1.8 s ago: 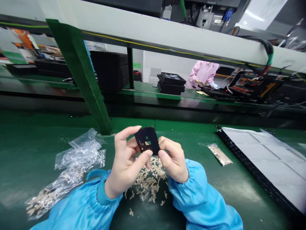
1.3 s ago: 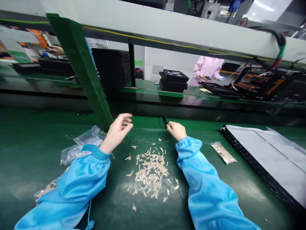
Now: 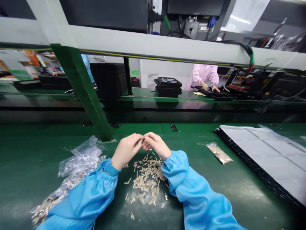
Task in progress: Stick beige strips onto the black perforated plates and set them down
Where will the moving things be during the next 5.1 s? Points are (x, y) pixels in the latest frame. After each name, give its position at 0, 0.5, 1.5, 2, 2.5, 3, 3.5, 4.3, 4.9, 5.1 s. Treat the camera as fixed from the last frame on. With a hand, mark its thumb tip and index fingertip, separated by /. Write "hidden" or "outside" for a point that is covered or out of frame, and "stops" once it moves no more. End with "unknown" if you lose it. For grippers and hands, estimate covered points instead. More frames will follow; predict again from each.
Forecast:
black perforated plate: (116, 125) (116, 125) (116, 125) (116, 125) (116, 125) (116, 125) (134, 125) (145, 125) (149, 130) (148, 131)
small beige adhesive strip: (144, 137) (146, 137) (145, 136) (146, 139) (143, 139) (150, 137) (154, 131) (157, 134) (156, 139) (155, 140)
left hand: (141, 141)/(144, 142) (146, 138)/(145, 141) (142, 140)/(143, 142) (143, 142)/(143, 145) (142, 141)/(140, 142) (136, 133)/(139, 134) (136, 127)/(136, 124) (144, 134)/(141, 138) (145, 144)/(142, 151) (144, 144)/(141, 151)
right hand: (144, 136)/(143, 140) (147, 137)/(148, 139) (153, 137)/(151, 142) (147, 140)/(146, 143) (151, 142)/(148, 145) (152, 137)/(151, 139) (158, 131)/(157, 134) (159, 134)/(161, 137) (159, 140)/(160, 144) (158, 141)/(159, 146)

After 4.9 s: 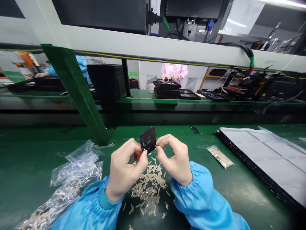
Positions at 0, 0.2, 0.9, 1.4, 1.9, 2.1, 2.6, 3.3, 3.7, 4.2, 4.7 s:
black perforated plate: (148, 139) (147, 141) (145, 143) (145, 142) (148, 142) (149, 142) (151, 143) (152, 147) (151, 149) (154, 146) (150, 145)
small beige adhesive strip: (156, 146) (155, 147) (155, 150) (156, 150) (156, 150) (156, 151) (156, 153) hidden hidden hidden hidden
left hand: (144, 151)/(141, 159) (143, 152)/(140, 159) (142, 151)/(139, 160) (141, 148)/(138, 158) (141, 148)/(137, 157) (141, 147)/(137, 156) (140, 148)/(138, 154) (143, 151)/(143, 151) (142, 151)/(143, 154) (149, 150)/(151, 151) (150, 149)/(154, 151)
right hand: (159, 146)/(160, 152) (158, 148)/(159, 154) (156, 148)/(160, 154) (157, 149)/(159, 153) (158, 149)/(160, 154) (158, 150)/(160, 156) (158, 152)/(160, 158) (156, 161)/(161, 165) (155, 156)/(156, 161) (157, 158)/(160, 165) (159, 155)/(159, 158)

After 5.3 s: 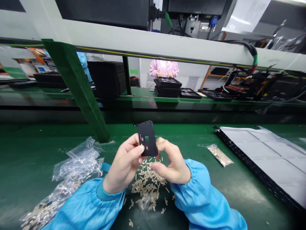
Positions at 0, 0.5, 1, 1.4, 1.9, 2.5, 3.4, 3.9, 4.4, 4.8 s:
black perforated plate: (147, 139) (147, 133) (170, 125) (171, 126) (179, 128) stops
small beige adhesive strip: hidden hidden hidden hidden (150, 137) (152, 137) (149, 141) (147, 142) stops
left hand: (146, 146)/(146, 147) (146, 139)/(145, 141) (134, 159)/(134, 160) (134, 160)/(136, 161) (147, 140)/(151, 142) (150, 141)/(150, 142) (146, 144)/(147, 148) (144, 144)/(143, 149) stops
right hand: (150, 165)/(155, 159) (158, 138)/(160, 144) (170, 130)/(172, 128) (161, 132)/(163, 132) (150, 134)/(150, 138) (153, 139)/(155, 140) (153, 143)/(149, 147) (151, 145)/(149, 145) (151, 142)/(150, 147) (148, 144)/(149, 147)

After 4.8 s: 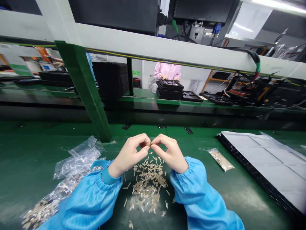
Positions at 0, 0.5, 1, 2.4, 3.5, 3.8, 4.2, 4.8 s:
black perforated plate: (127, 127) (127, 127) (127, 127) (127, 127) (127, 127) (151, 123) (158, 118) hidden
small beige adhesive strip: (151, 144) (154, 143) (152, 144) (150, 141) (164, 134) (167, 131) (166, 133) (161, 141)
left hand: (148, 146)/(147, 150) (146, 144)/(145, 147) (150, 144)/(149, 148) (149, 141)/(146, 144) (143, 125)/(143, 125) (151, 127)/(149, 125) (152, 121)/(152, 120) (151, 139)/(152, 134)
right hand: (152, 145)/(152, 149) (155, 141)/(156, 146) (152, 144)/(153, 149) (152, 146)/(155, 144) (167, 134)/(167, 137) (170, 131)/(170, 134) (168, 132)/(170, 135) (164, 140)/(166, 143)

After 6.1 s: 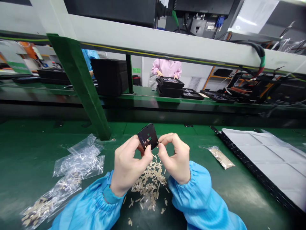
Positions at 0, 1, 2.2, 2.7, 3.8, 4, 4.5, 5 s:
black perforated plate: (148, 137) (146, 138) (147, 138) (148, 138) (149, 141) (149, 142) (154, 143) (153, 143)
left hand: (147, 145)/(147, 148) (145, 144)/(148, 147) (145, 145)/(144, 151) (145, 144)/(143, 150) (145, 146)/(149, 143) (147, 147)/(149, 144) (153, 147)/(156, 146) (155, 147)/(160, 144)
right hand: (161, 144)/(162, 149) (158, 144)/(161, 148) (158, 145)/(161, 149) (157, 146)/(161, 149) (159, 151)/(163, 156) (159, 152)/(164, 156) (161, 154)/(163, 162) (163, 154)/(162, 158)

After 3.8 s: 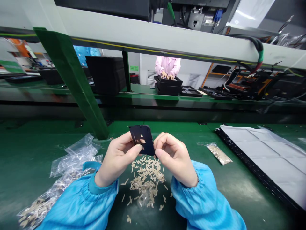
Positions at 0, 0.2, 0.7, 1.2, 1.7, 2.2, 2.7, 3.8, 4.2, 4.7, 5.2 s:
black perforated plate: (142, 140) (142, 140) (147, 142) (149, 142) (150, 142) (143, 140) (144, 131) (144, 128) (144, 128) (144, 128) hidden
black perforated plate: hidden (111, 123) (111, 123) (111, 123) (111, 123) (111, 123) (111, 123) (128, 122) (130, 121) (119, 119) (141, 131)
small beige adhesive strip: hidden hidden hidden hidden hidden hidden hidden hidden hidden (133, 144) (149, 136)
left hand: (141, 145)/(145, 141) (143, 145)/(146, 143) (149, 146)/(153, 144) (151, 145)/(156, 142) (152, 146)/(156, 144) (145, 144)/(146, 141) (146, 137)/(148, 132) unknown
right hand: (155, 150)/(159, 154) (155, 150)/(160, 154) (157, 153)/(159, 160) (158, 152)/(158, 157) (146, 163)/(152, 152) (157, 160)/(152, 166) (147, 144)/(153, 148) (133, 160)/(135, 160) (126, 164)/(122, 162) (134, 144)/(136, 145) (151, 136)/(153, 139)

